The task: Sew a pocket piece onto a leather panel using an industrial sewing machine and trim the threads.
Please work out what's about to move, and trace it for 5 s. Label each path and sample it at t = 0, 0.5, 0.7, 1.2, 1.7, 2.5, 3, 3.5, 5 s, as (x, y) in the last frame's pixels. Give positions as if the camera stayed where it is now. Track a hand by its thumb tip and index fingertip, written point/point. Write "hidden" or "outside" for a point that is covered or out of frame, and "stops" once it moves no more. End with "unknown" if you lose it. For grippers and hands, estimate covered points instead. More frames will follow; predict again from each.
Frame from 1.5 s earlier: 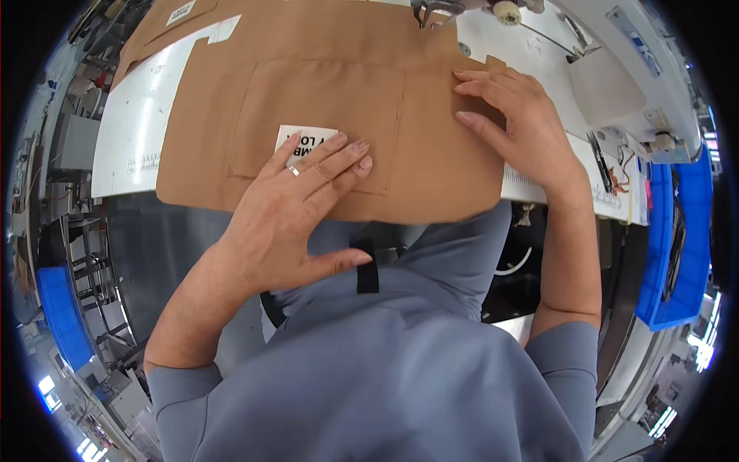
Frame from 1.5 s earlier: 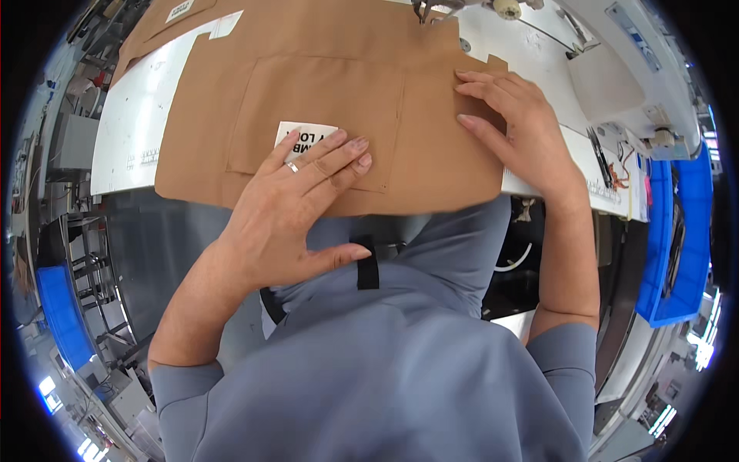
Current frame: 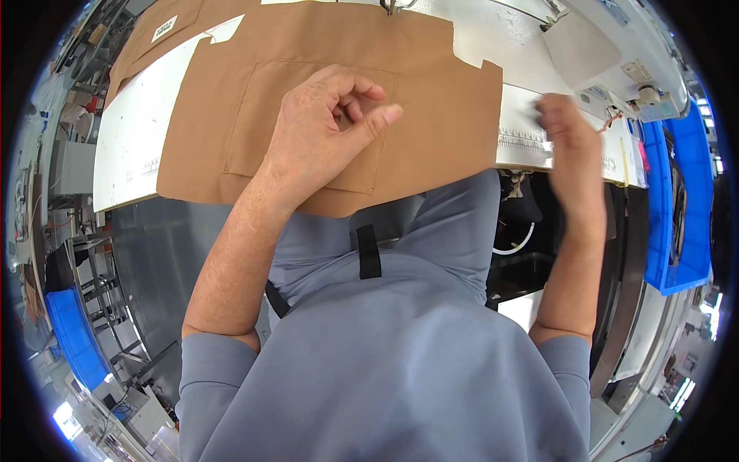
brown panel with pocket and label: (323, 110) (323, 110) (323, 110) (323, 110) (324, 108) (300, 131) (291, 135) (257, 154) (260, 153)
black thread snips on orange cord: (545, 115) (419, 122) (413, 120) (460, 104) (592, 127) (585, 130) stops
left hand: (380, 108)/(372, 105) (378, 114)/(372, 112) (381, 114)/(374, 112) (353, 123)/(343, 120) (249, 208)/(268, 204) (241, 200)/(236, 177) (227, 195)/(227, 179) (195, 201)/(199, 187) (182, 167)/(179, 151)
right hand: (543, 113)/(536, 105) (406, 135)/(427, 119) (400, 128)/(423, 117) (440, 118)/(459, 107) (581, 117)/(589, 115) (376, 171)/(347, 105) (376, 185)/(349, 110) (288, 138)/(260, 103) (327, 198)/(311, 130)

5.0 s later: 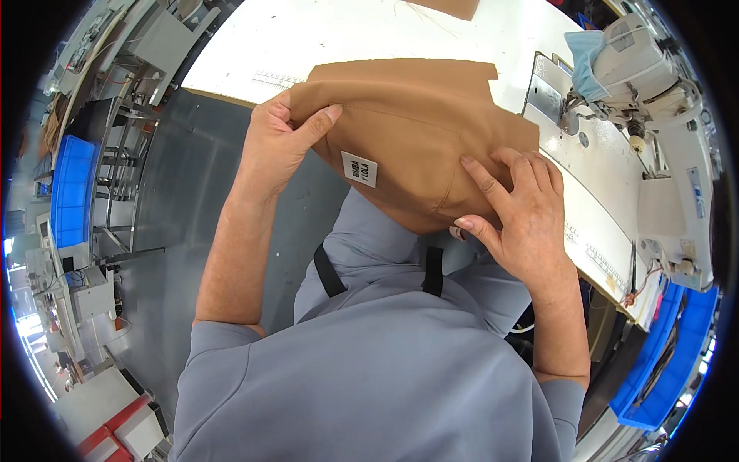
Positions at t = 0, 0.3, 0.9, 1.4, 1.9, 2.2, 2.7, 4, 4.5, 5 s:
brown panel with pocket and label: (404, 144) (405, 145) (411, 126) (438, 126) (453, 141) (462, 148) (479, 155) (488, 160) (469, 157) (468, 154)
black thread snips on orange cord: (633, 271) (633, 271) (633, 271) (633, 271) (633, 271) (633, 271) (633, 271) (633, 271) (631, 263) (625, 258)
left hand: (339, 110)/(337, 91) (341, 105)/(339, 89) (461, 60)/(460, 37) (514, 86)/(513, 73) (485, 180)/(505, 139) (494, 193)/(510, 152) (510, 197)/(529, 162) (501, 226)/(522, 189) (466, 234)/(513, 234) (464, 225)/(498, 242)
right hand: (458, 225)/(476, 163) (454, 217)/(469, 157) (495, 206)/(508, 167) (524, 165)/(549, 144) (556, 201)/(577, 174) (533, 209)/(554, 166) (552, 218)/(571, 177) (629, 246)/(637, 237) (630, 265)/(639, 256) (624, 255)/(626, 248)

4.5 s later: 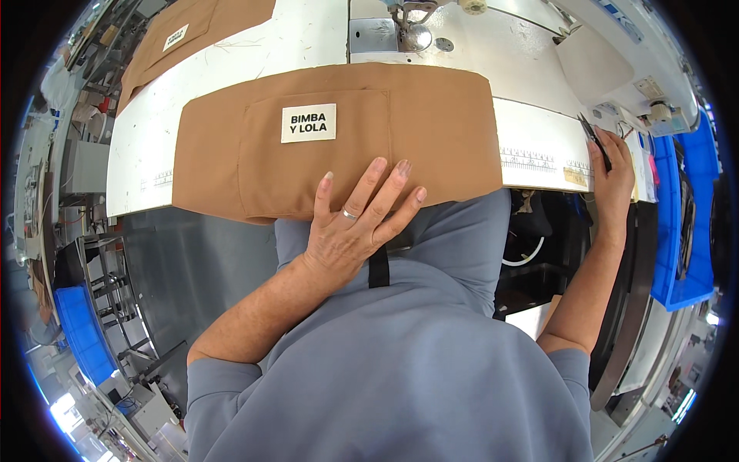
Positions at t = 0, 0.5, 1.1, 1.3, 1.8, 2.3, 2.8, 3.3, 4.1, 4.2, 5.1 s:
brown panel with pocket and label: (331, 141) (330, 139) (331, 143) (344, 154) (326, 123) (306, 126) stops
black thread snips on orange cord: (595, 141) (577, 140) (507, 215) (536, 207) (477, 62) (482, 107) (472, 102) (414, 132) stops
left hand: (380, 210)/(418, 188) (378, 202)/(406, 205) (394, 205)/(432, 213) (402, 193)/(439, 177) (374, 108)/(371, 87) (335, 81)/(342, 77) (369, 117)/(355, 93) (367, 110)/(357, 91) (369, 113)/(356, 91) (371, 112)/(358, 90) (374, 124)/(357, 93)
right hand: (595, 143)/(601, 128) (577, 138)/(576, 127) (464, 203)/(453, 189) (484, 194)/(458, 172) (402, 50)/(392, 46) (413, 115)/(446, 90) (407, 98)/(420, 77) (397, 145)/(413, 102) (405, 146)/(414, 102) stops

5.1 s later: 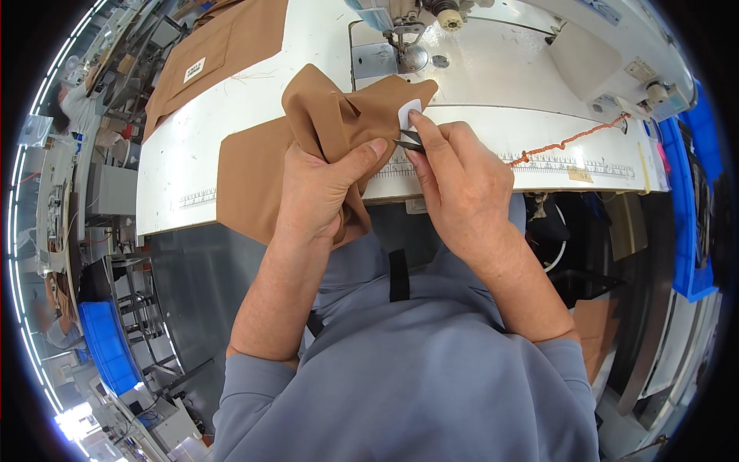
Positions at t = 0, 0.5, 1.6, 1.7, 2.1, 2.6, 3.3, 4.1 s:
black thread snips on orange cord: (416, 142) (410, 143) (417, 140) (435, 140) (447, 117) (422, 145) (418, 139) (414, 139)
left hand: (380, 144)/(363, 116) (379, 142)/(365, 116) (367, 146)/(355, 120) (357, 141)/(353, 120) (386, 146)/(372, 114) (381, 140)/(362, 108) (383, 141)/(359, 108) (387, 142)/(362, 110)
right hand: (412, 159)/(416, 115) (406, 157)/(410, 120) (407, 158)/(414, 126) (409, 149)/(425, 111) (398, 128)/(402, 101) (414, 159)/(428, 109) (410, 153)/(419, 116) (403, 154)/(413, 115)

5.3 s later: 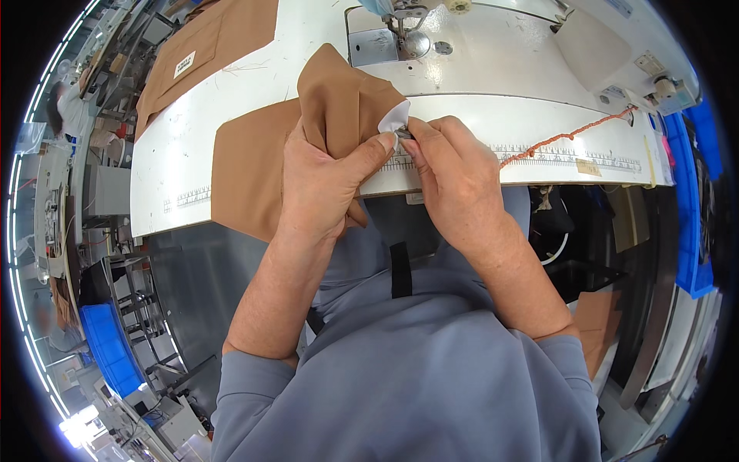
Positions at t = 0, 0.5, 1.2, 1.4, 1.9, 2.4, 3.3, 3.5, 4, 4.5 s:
black thread snips on orange cord: (410, 135) (425, 135) (423, 134) (423, 134) (423, 134) (424, 131) (488, 152) (489, 149) hidden hidden
left hand: (391, 135)/(368, 101) (387, 130)/(364, 100) (388, 129)/(366, 103) (390, 128)/(367, 106) (393, 130)/(366, 104) (395, 132)/(372, 106) (380, 121)/(352, 90) (378, 114)/(352, 87) stops
right hand: (405, 147)/(410, 122) (413, 147)/(421, 112) (412, 149)/(421, 109) (412, 149)/(422, 109) (413, 149)/(423, 111) (415, 144)/(422, 111) (428, 157)/(444, 124) (436, 149)/(456, 120) (407, 148)/(407, 131) (423, 150)/(417, 140)

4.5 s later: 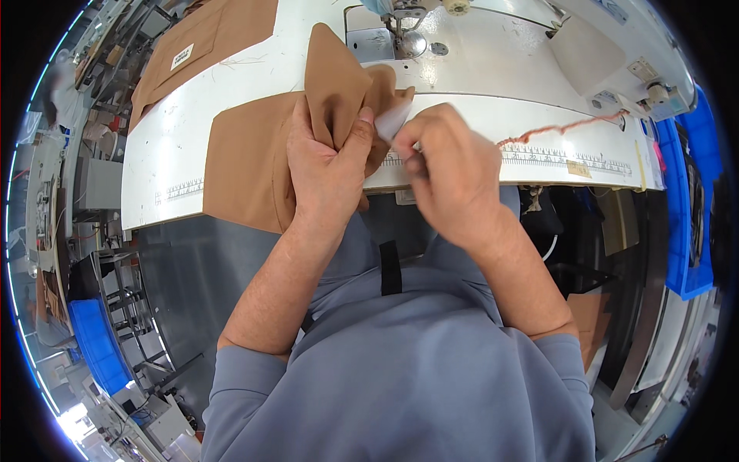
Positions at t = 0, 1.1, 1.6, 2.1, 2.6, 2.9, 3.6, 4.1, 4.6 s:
brown panel with pocket and label: (309, 129) (370, 157) (366, 154) (370, 157) (368, 153) stops
black thread snips on orange cord: hidden (542, 129) (481, 202) (481, 199) (470, 135) (450, 139) (439, 142) stops
left hand: (371, 110)/(347, 87) (427, 245)/(433, 202) (410, 155)/(421, 142) (397, 156)/(419, 141) (406, 150)/(417, 139) (408, 153)/(419, 141) (406, 154)/(413, 140) (409, 154)/(417, 140) (408, 158)/(419, 144)
right hand: (416, 148)/(411, 136) (515, 128)/(524, 119) (449, 182)/(451, 160) (446, 182)/(448, 165) (469, 154)/(463, 123) (455, 153)/(451, 121) (452, 147)/(447, 129) (451, 146)/(452, 133) (447, 144)/(452, 139)

